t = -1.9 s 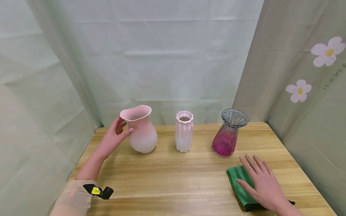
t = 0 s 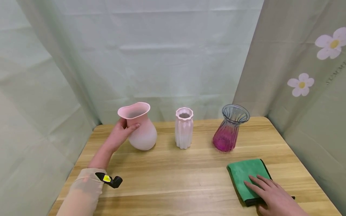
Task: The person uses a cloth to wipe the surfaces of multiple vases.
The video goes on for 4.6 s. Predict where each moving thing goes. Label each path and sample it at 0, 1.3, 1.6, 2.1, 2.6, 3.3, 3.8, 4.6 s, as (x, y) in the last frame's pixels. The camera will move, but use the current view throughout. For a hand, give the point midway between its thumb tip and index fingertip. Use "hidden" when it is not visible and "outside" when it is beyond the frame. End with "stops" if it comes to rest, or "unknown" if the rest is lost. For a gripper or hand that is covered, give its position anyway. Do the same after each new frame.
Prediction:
green cloth with black trim: (249, 179) (249, 177) (248, 177) (247, 176) (223, 172) (176, 156) (163, 129) (152, 121)
right hand: (245, 194) (248, 187) (246, 188) (245, 185) (226, 180) (177, 155) (159, 132) (141, 123)

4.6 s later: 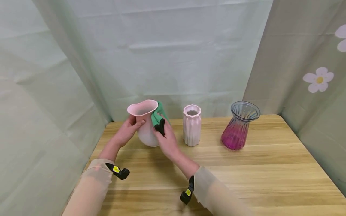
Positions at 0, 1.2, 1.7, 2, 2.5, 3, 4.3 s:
green cloth with black trim: (159, 118) (153, 128) (151, 128) (152, 127) (155, 129) (162, 137) (155, 125)
right hand: (149, 120) (149, 116) (149, 115) (150, 115) (154, 119) (160, 128) (153, 113)

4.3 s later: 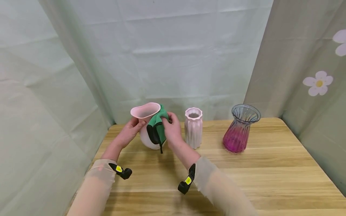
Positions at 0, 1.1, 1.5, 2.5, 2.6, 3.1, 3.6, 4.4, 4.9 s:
green cloth with black trim: (157, 127) (160, 136) (162, 141) (157, 131) (156, 128) (156, 127) (161, 137) (162, 140) (156, 126)
right hand: (155, 115) (159, 128) (162, 133) (156, 122) (155, 118) (154, 116) (160, 128) (162, 130) (155, 115)

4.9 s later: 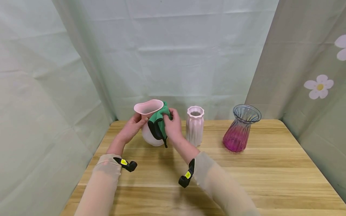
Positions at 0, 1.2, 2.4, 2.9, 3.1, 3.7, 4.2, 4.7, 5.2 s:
green cloth with black trim: (158, 122) (167, 127) (167, 128) (161, 123) (159, 123) (159, 123) (163, 131) (165, 136) (161, 128)
right hand: (158, 112) (167, 117) (167, 118) (159, 111) (155, 111) (154, 112) (159, 121) (161, 126) (157, 118)

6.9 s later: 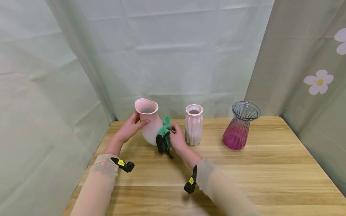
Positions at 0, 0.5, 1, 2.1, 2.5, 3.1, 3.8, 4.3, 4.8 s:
green cloth with black trim: (164, 136) (163, 134) (157, 122) (162, 136) (164, 137) (166, 134) stops
right hand: (162, 128) (160, 125) (154, 112) (161, 127) (163, 130) (165, 126) stops

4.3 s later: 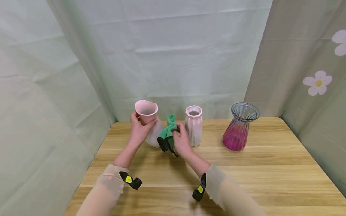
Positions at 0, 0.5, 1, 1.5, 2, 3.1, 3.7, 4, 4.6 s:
green cloth with black trim: (167, 135) (167, 135) (165, 130) (155, 121) (154, 120) (158, 128) (162, 136) (160, 134) (156, 121)
right hand: (167, 127) (167, 126) (163, 122) (153, 110) (150, 109) (153, 119) (158, 127) (157, 124) (151, 110)

